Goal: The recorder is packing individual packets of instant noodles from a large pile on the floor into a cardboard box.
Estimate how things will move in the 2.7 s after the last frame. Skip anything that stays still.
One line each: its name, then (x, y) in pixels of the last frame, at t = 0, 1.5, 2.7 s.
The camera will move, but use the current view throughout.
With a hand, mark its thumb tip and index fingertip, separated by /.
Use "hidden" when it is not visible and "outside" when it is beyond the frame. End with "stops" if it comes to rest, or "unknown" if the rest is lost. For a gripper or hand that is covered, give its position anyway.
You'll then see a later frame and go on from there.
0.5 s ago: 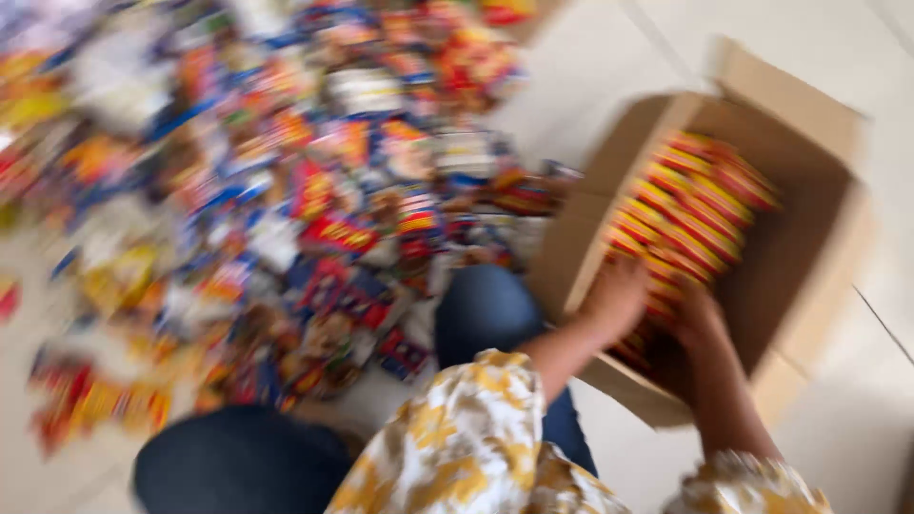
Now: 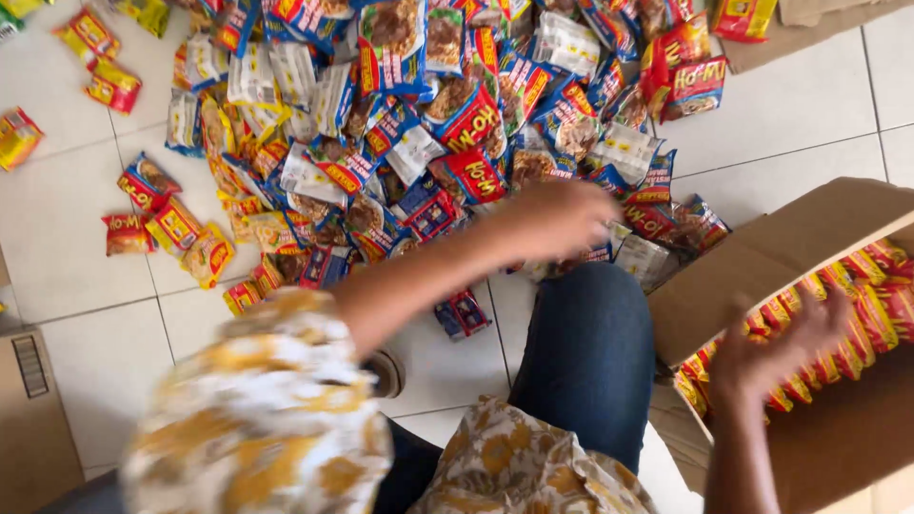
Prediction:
red and orange Ho-Mi noodle packet: (246, 296) (225, 249) (328, 142)
red and orange Ho-Mi noodle packet: (270, 276) (250, 246) (445, 173)
left hand: (603, 244)/(601, 232) (271, 267)/(220, 242) (340, 126)/(351, 135)
right hand: (735, 302)/(790, 284) (269, 252)/(254, 234) (482, 171)/(475, 174)

